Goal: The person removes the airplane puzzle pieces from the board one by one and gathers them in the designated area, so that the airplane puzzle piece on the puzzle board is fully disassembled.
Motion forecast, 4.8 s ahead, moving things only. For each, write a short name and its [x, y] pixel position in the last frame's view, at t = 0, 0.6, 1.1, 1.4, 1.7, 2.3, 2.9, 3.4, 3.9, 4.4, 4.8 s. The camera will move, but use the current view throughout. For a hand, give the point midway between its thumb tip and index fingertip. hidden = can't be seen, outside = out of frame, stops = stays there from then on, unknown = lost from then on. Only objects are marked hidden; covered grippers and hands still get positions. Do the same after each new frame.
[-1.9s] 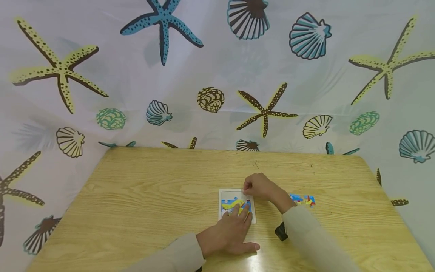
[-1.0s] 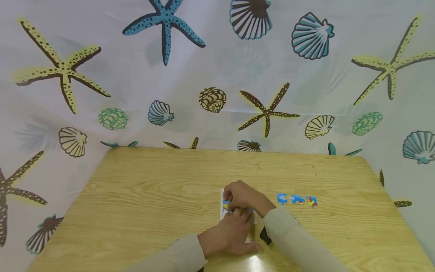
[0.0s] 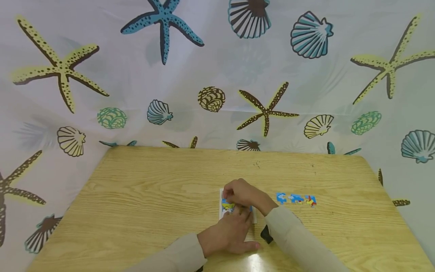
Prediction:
blue and yellow puzzle edge piece: [227, 202] [233, 198] [257, 196] [270, 197] [277, 202] [284, 211] stops
right hand: [215, 192] [219, 187] [243, 185] [254, 186] [260, 190] [266, 197] [267, 199] [266, 197] [259, 192] [246, 192] [231, 191]

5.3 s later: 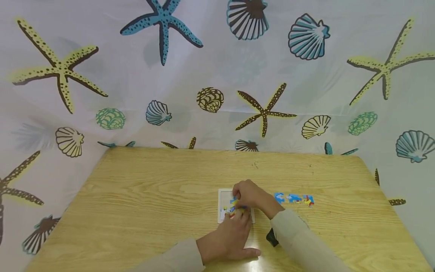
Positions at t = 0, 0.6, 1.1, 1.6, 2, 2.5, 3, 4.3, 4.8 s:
mostly yellow puzzle piece with blue tabs: [235, 203] [234, 203] [234, 203] [236, 204] [240, 202] [258, 199] [284, 202] [297, 214] [298, 214]
right hand: [222, 195] [222, 195] [222, 193] [223, 191] [226, 188] [244, 185] [266, 186] [276, 198] [277, 197]

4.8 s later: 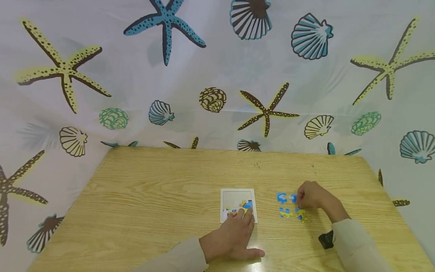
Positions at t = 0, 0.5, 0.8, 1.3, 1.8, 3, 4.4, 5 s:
mostly blue puzzle edge piece: [248, 205] [248, 205] [248, 205] [248, 205] [247, 205] [247, 204] [266, 201] [290, 201]
right hand: [279, 197] [270, 193] [260, 194] [241, 193] [232, 196] [234, 194] [251, 189] [274, 189]

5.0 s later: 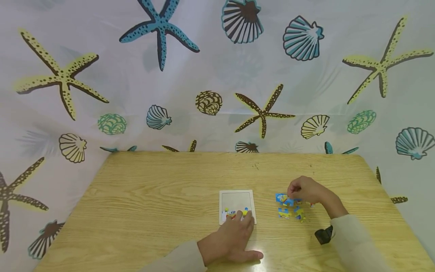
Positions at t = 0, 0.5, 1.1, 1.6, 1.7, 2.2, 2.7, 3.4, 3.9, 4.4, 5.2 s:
mostly blue puzzle edge piece: [287, 201] [306, 207] [315, 215] stops
left hand: [243, 225] [243, 225] [243, 225] [243, 226] [243, 226] [243, 227] [243, 228] [243, 230] [242, 232] [242, 231] [242, 234]
right hand: [272, 189] [286, 194] [293, 201] [293, 203] [293, 203] [293, 203] [279, 198] [251, 191] [228, 196] [216, 203] [214, 205]

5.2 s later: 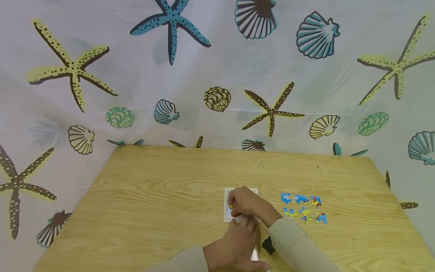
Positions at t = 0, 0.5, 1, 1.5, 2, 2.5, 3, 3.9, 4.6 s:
white and red puzzle corner piece: [231, 212] [232, 212] [236, 208] [253, 199] [271, 204] [285, 214] [292, 224] [292, 229] [293, 229]
right hand: [219, 202] [220, 199] [223, 194] [238, 187] [254, 190] [267, 199] [272, 208] [273, 212] [273, 204]

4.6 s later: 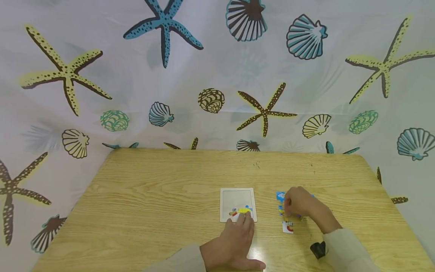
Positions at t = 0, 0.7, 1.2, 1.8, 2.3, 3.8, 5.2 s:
white, red and yellow puzzle edge piece: [235, 214] [235, 214] [235, 214] [235, 214] [235, 214] [239, 206] [289, 213]
right hand: [268, 203] [244, 200] [233, 200] [226, 204] [226, 204] [229, 196] [272, 200]

